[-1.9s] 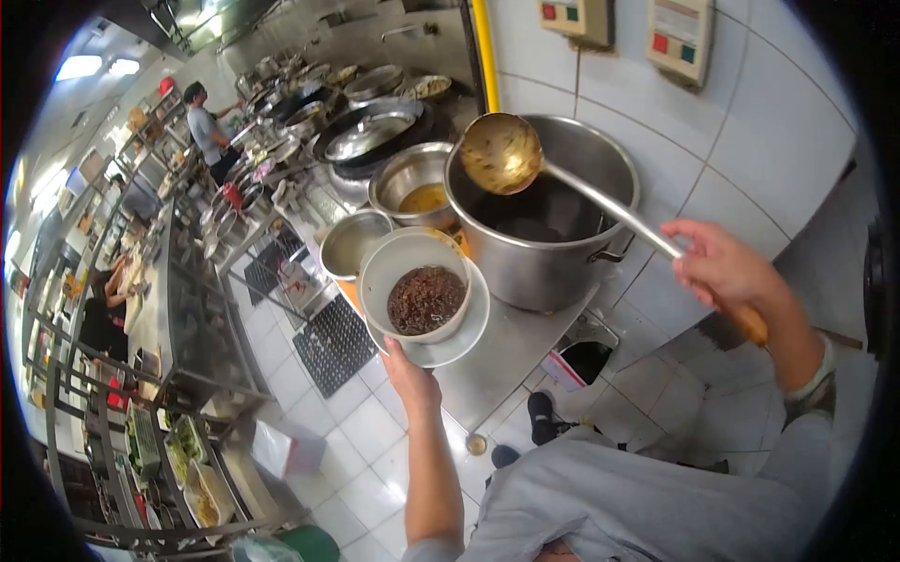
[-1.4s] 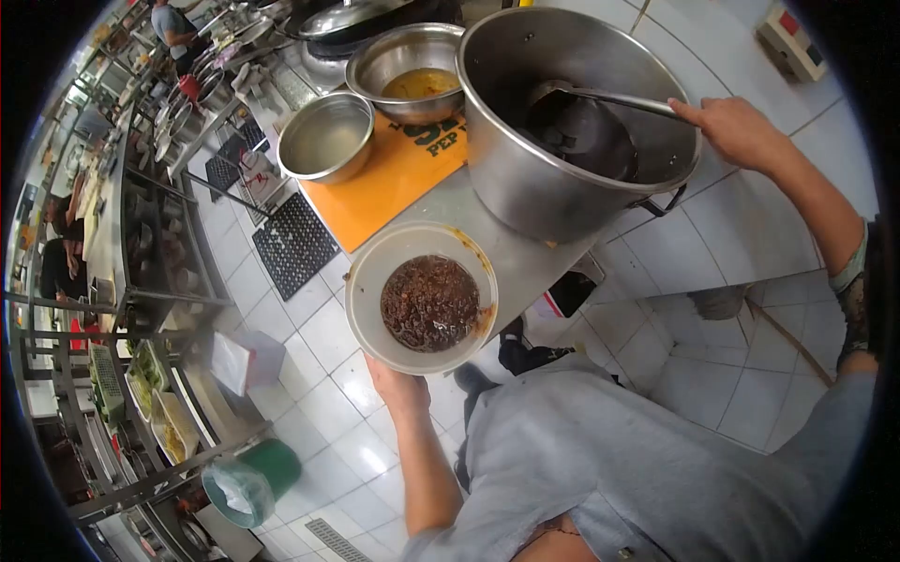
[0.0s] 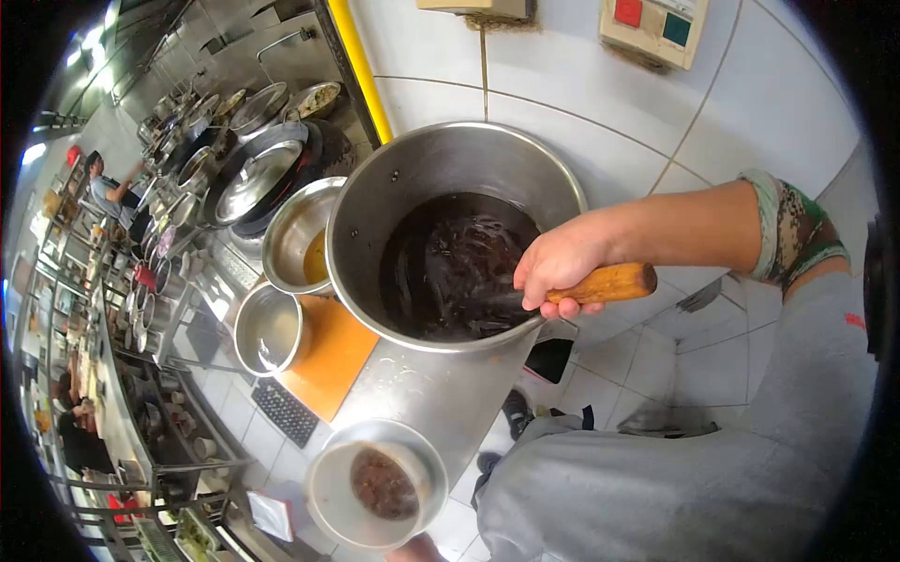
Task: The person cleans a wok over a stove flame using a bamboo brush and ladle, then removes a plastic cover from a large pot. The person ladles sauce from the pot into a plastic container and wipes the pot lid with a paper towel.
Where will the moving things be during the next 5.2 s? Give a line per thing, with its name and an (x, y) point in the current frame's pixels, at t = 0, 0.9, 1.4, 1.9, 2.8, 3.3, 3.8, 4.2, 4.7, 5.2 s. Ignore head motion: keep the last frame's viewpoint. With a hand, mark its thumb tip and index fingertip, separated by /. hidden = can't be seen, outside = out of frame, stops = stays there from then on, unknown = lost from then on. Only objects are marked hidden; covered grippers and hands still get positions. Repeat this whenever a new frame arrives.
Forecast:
long metal ladle with wooden handle: (517, 299) (555, 310) (558, 355) (583, 426) (468, 544) (425, 518) (570, 356) (540, 221) (533, 226) (525, 263)
round translucent plastic container: (370, 492) (358, 465) (359, 401) (370, 363) (331, 395) (317, 402) (313, 362) (313, 403) (337, 475) (363, 479)
shallow round plate: (419, 471) (410, 444) (398, 442) (395, 414) (359, 438) (353, 442) (366, 410) (377, 423) (405, 464) (428, 466)
left hand: (386, 489)/(371, 484) (385, 498)/(367, 486) (340, 456)/(346, 430) (347, 421)/(352, 404) (314, 446)/(318, 429) (309, 458)/(314, 437) (307, 435)/(314, 408) (315, 463)/(317, 442) (379, 507)/(355, 503) (390, 518)/(378, 504)
right hand: (535, 310)/(523, 302) (607, 313)/(576, 321) (600, 359)/(604, 360) (637, 415)/(653, 420) outside/(529, 531) (574, 561)/(547, 539) (669, 423)/(632, 365) (607, 251)/(578, 228) (585, 232)/(575, 233) (576, 259)/(561, 260)

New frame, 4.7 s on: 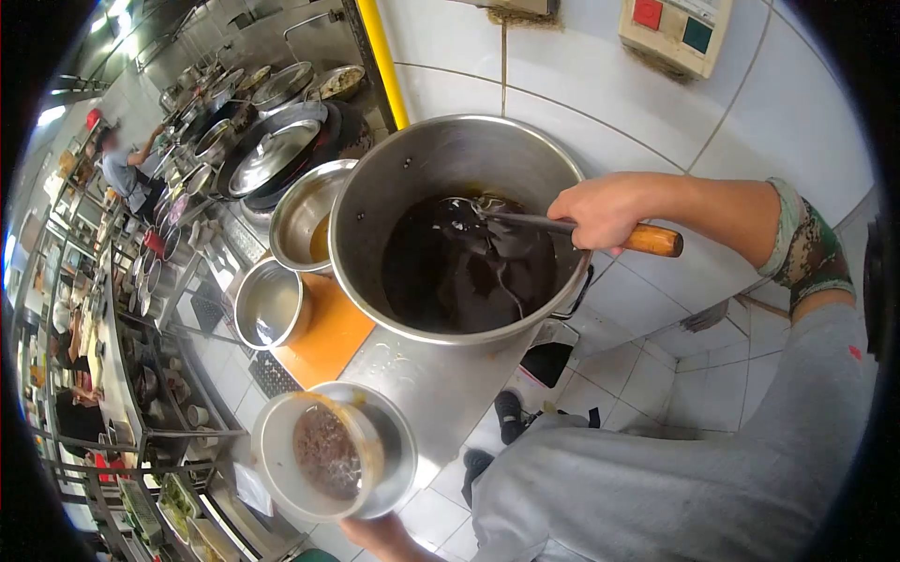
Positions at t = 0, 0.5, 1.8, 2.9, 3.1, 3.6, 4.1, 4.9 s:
long metal ladle with wooden handle: (541, 223) (529, 259) (552, 301) (531, 554) (479, 560) (395, 518) (534, 336) (547, 221)
round translucent plastic container: (319, 454) (345, 461) (333, 410) (356, 350) (347, 377) (310, 390) (309, 340) (315, 417)
shallow round plate: (388, 450) (411, 455) (398, 429) (380, 408) (367, 424) (341, 437) (351, 397) (377, 429)
left hand: (357, 490)/(335, 484) (367, 503)/(358, 487) (344, 467)/(337, 447) (327, 403)/(333, 383) (316, 419)/(322, 399) (294, 440)/(302, 421) (289, 408)/(301, 385) (320, 471)/(325, 455)
right hand: (593, 234)/(584, 235) (581, 260)/(566, 261) (624, 314)/(581, 319) outside/(593, 529) outside/(539, 547) outside/(532, 558) (649, 443)/(620, 366) (618, 228)/(584, 216)

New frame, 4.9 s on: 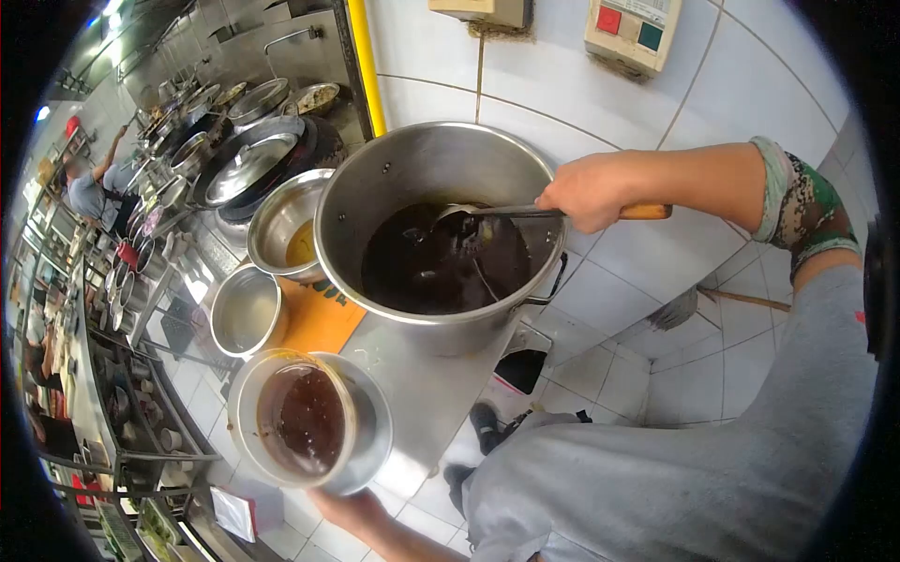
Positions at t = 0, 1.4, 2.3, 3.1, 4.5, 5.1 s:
long metal ladle with wooden handle: (523, 211) (510, 275) (528, 285) (532, 336) (388, 497) (516, 336)
round translucent plastic container: (300, 419) (286, 441) (279, 407) (328, 349) (296, 405) (298, 351)
shallow round plate: (364, 429) (363, 441) (348, 430) (355, 406) (329, 452) (336, 414)
left hand: (308, 476)/(311, 460) (319, 492)/(299, 482) (311, 466)/(287, 456) (304, 407)/(308, 387) (280, 455)/(284, 437) (282, 421)/(286, 400)
right hand: (590, 212)/(557, 206) (543, 280)/(523, 277) (581, 287)/(563, 288) (575, 331)/(592, 341) (573, 560)/(525, 523) (661, 445)/(612, 373)

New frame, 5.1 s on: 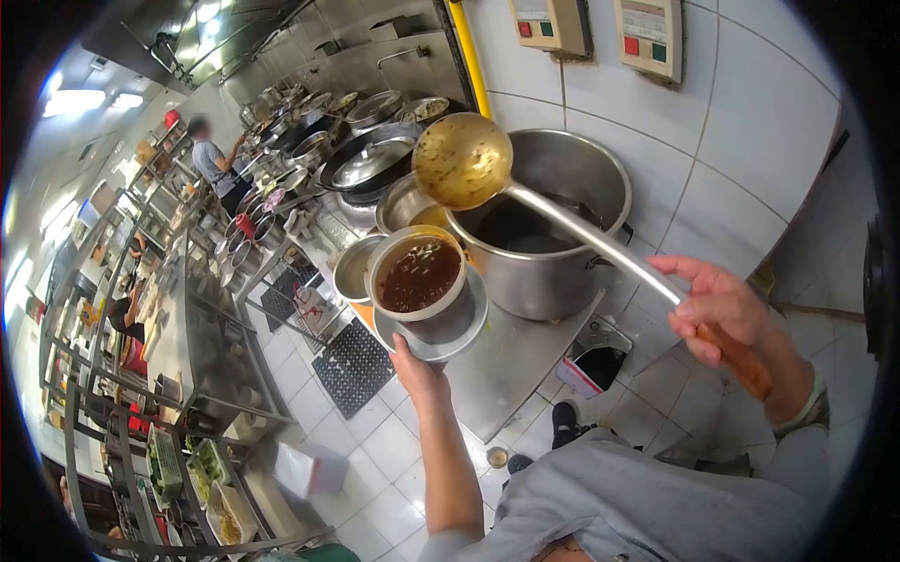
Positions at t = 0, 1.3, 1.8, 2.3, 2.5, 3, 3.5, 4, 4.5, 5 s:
long metal ladle with wooden handle: (579, 228) (611, 209) (594, 231) (594, 219) (599, 217) (604, 219) (609, 221) (631, 221) (554, 298) (439, 349)
round translucent plastic container: (420, 284) (417, 369) (417, 373) (398, 370) (399, 358) (409, 338) (438, 302) (449, 288) (435, 302) (363, 341)
shallow round plate: (442, 340) (473, 388) (476, 385) (464, 379) (464, 370) (466, 362) (464, 350) (465, 343) (448, 349) (389, 388)
left hand: (395, 336)/(400, 326) (412, 411)/(416, 401) (421, 412)/(417, 403) (421, 409)/(407, 405) (418, 399)/(407, 392) (410, 390)/(412, 376) (415, 354)/(423, 345) (423, 334)/(424, 322) (405, 338)/(406, 328) (346, 390)/(352, 379)
right hand: (683, 312)/(647, 269) (650, 200)/(627, 198) (624, 224)/(609, 227) (626, 216)/(610, 224) (636, 213)/(616, 228) (644, 219)/(619, 228) (643, 229)/(625, 227) (680, 226)/(658, 224) (647, 356)/(605, 306) (584, 429)/(535, 368)

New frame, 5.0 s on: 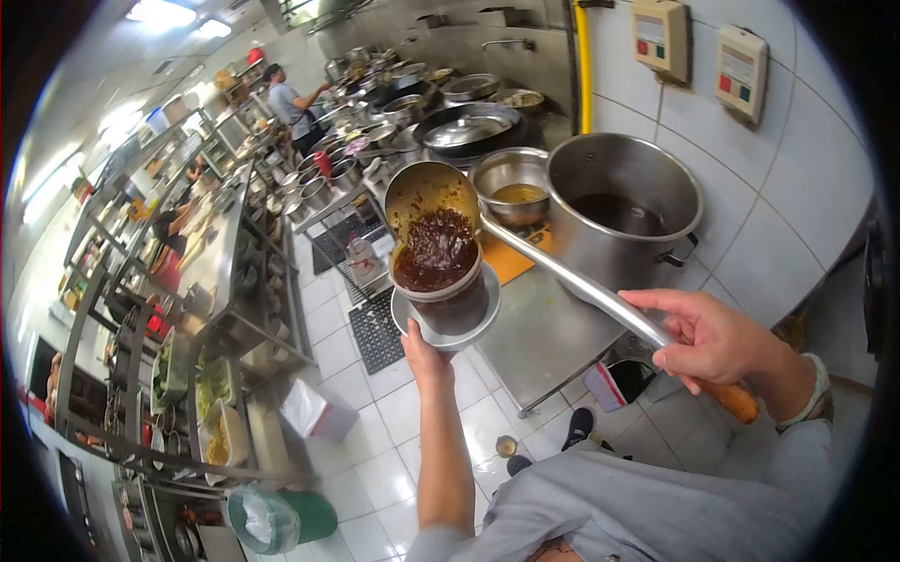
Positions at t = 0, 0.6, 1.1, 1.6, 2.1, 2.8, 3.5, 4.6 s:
long metal ladle with wooden handle: (555, 267) (398, 284) (311, 260) (256, 241) (236, 229) (228, 223) (228, 227) (217, 214)
round translucent plastic container: (440, 278) (350, 302) (296, 289) (252, 266) (234, 258) (228, 264) (228, 272) (224, 275)
shallow round plate: (453, 330) (372, 354) (313, 326) (263, 294) (244, 279) (239, 274) stops
left hand: (412, 321)/(417, 314) (328, 350)/(339, 338) (278, 322)/(289, 314) (239, 294)/(248, 293) (224, 280)/(233, 281) (224, 279)/(228, 282) (229, 282)/(232, 289) (224, 281)/(231, 288)
right hand: (667, 359)/(629, 303) (540, 369)/(499, 319) (406, 308)/(371, 274) (312, 266)/(286, 246) (272, 240)/(259, 226) (260, 213)/(247, 210) (256, 208)/(245, 211) (227, 202)/(225, 210)

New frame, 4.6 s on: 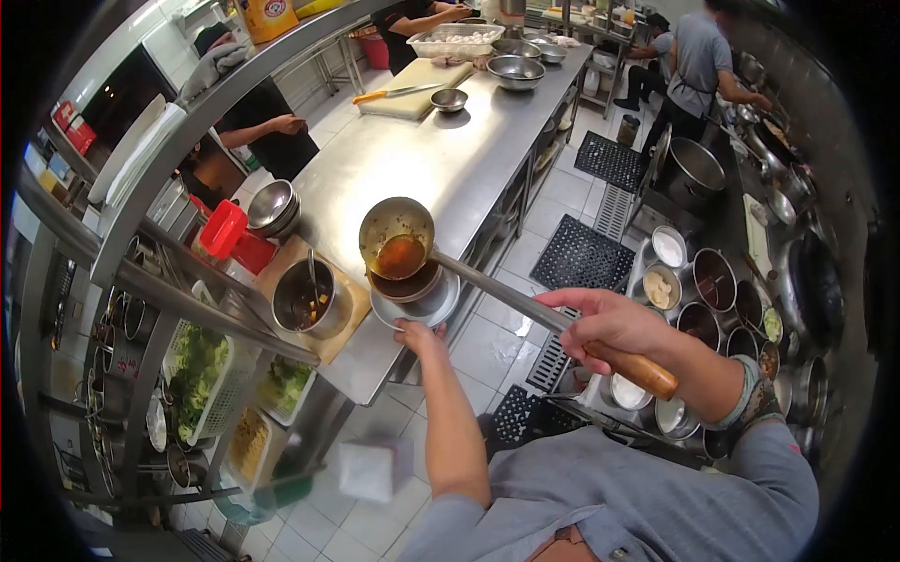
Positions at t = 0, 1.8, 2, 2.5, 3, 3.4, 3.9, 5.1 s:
left hand: (396, 319)/(402, 325) (700, 389)/(691, 345) (754, 429)/(761, 409) (745, 497)/(748, 496) (748, 556)/(756, 541) (743, 560)/(752, 551) (746, 537)/(755, 526) (753, 478)/(760, 459)

